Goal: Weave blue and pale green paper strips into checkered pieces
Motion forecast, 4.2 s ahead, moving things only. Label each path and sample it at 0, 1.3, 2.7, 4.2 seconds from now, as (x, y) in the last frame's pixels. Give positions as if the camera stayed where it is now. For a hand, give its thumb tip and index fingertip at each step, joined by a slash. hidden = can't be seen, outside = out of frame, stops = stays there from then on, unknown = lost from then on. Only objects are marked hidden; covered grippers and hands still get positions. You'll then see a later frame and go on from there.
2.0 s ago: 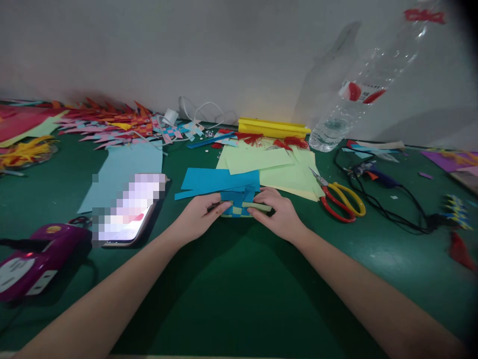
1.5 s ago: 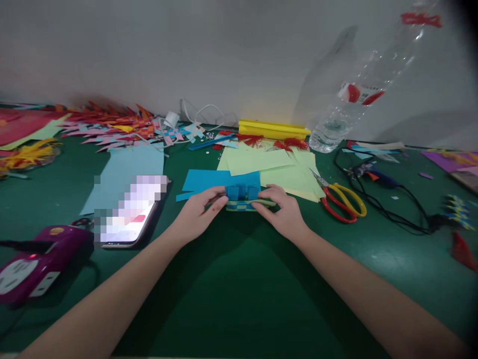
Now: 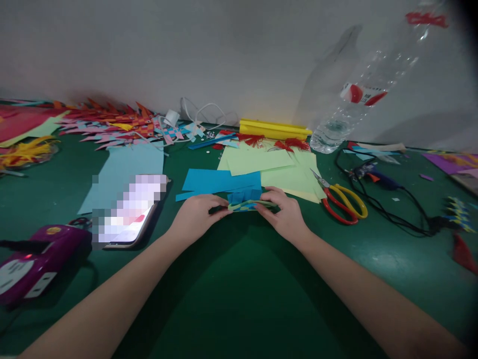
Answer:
left hand: (231, 210)/(229, 209) (231, 210)/(226, 210) (231, 205)/(223, 211) (231, 203)/(216, 221)

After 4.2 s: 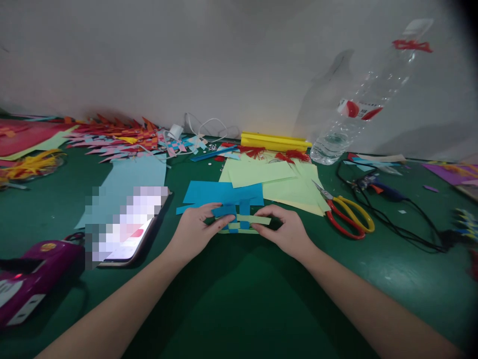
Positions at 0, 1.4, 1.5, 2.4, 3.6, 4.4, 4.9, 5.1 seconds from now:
left hand: (233, 217)/(217, 235) (239, 221)/(235, 226) (237, 220)/(231, 226) (236, 220)/(232, 223) (234, 221)/(232, 215) (233, 218)/(233, 209) (243, 239)/(239, 211) (237, 225)/(235, 217)
right hand: (255, 225)/(253, 219) (251, 232)/(248, 232) (251, 230)/(248, 230) (249, 232)/(250, 232) (273, 211)/(270, 208) (254, 223)/(253, 220) (254, 224)/(256, 226) (254, 222)/(254, 221)

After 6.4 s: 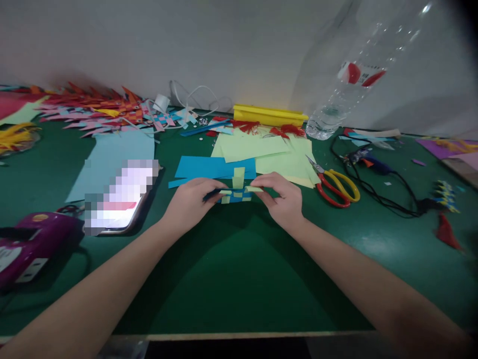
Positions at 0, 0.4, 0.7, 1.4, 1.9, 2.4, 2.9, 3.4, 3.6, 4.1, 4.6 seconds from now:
blue and pale green woven paper piece: (237, 192) (237, 193) (234, 195) (235, 194) (235, 191) (234, 188) (242, 179) (233, 182) stops
left hand: (222, 192)/(224, 190) (227, 192)/(227, 188) (224, 191)/(228, 192) (225, 193)/(229, 192) (226, 193)/(230, 193) (211, 178)/(216, 166) (232, 195)/(225, 183) (222, 185)/(217, 188) (223, 188)/(219, 188) (225, 186)/(222, 179) (214, 178)/(216, 176)
right hand: (257, 189)/(251, 187) (258, 185)/(252, 182) (252, 189)/(247, 187) (248, 198)/(241, 195) (246, 198)/(241, 196) (252, 188)/(251, 184) (256, 181)/(268, 165) (249, 189)/(253, 168) (250, 187)/(250, 181) (251, 189)/(247, 187) (250, 188)/(248, 184)

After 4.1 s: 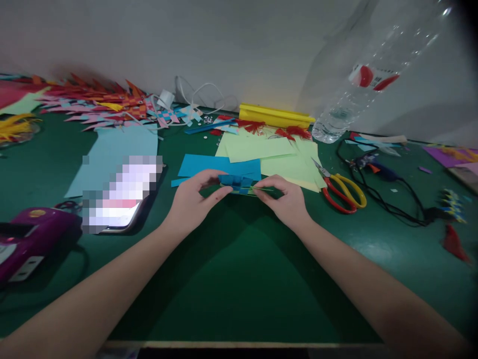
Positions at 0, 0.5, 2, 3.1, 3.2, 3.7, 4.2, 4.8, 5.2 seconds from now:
left hand: (231, 187)/(227, 179) (220, 179)/(222, 177) (230, 199)/(234, 189) (233, 196)/(228, 196) (233, 195)/(228, 194) (233, 193)/(225, 195) (231, 193)/(225, 194) (231, 191)/(225, 188) (231, 192)/(225, 187)
right hand: (257, 191)/(254, 189) (256, 190)/(254, 186) (261, 186)/(259, 184) (264, 184)/(261, 182) (264, 183)/(261, 182) (262, 184)/(258, 183) stops

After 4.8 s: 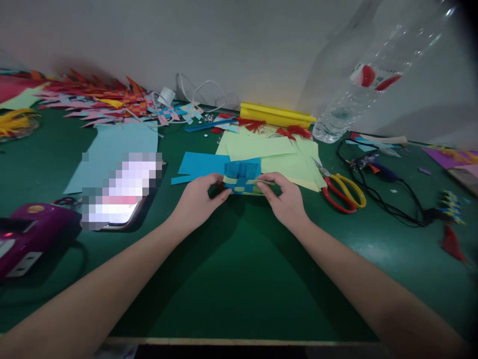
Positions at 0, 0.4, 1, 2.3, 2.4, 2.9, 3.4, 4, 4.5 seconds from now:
left hand: (231, 189)/(225, 186) (231, 190)/(226, 185) (231, 190)/(227, 196) (225, 179)/(226, 178) (226, 181)/(226, 180) (229, 186)/(230, 177) (232, 188)/(226, 193) (237, 192)/(232, 183) (227, 182)/(226, 181)

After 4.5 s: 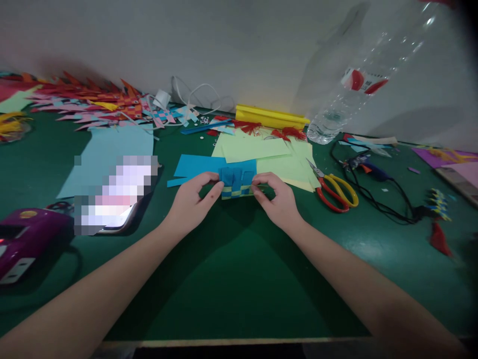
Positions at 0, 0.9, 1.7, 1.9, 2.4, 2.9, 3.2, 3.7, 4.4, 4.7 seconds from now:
left hand: (223, 184)/(222, 183) (230, 190)/(220, 198) (227, 188)/(220, 198) (226, 188)/(219, 199) (224, 183)/(217, 197) (224, 183)/(215, 196) (221, 182)/(219, 184) (221, 182)/(217, 194) (233, 194)/(234, 193) (228, 189)/(222, 197)
right hand: (256, 188)/(252, 187) (252, 189)/(252, 184) (250, 191)/(249, 189) (250, 190)/(249, 186) (251, 191)/(248, 182) (251, 189)/(250, 183) (250, 191)/(250, 188) (246, 196)/(247, 185) (246, 196)/(245, 193) (244, 201)/(244, 192)

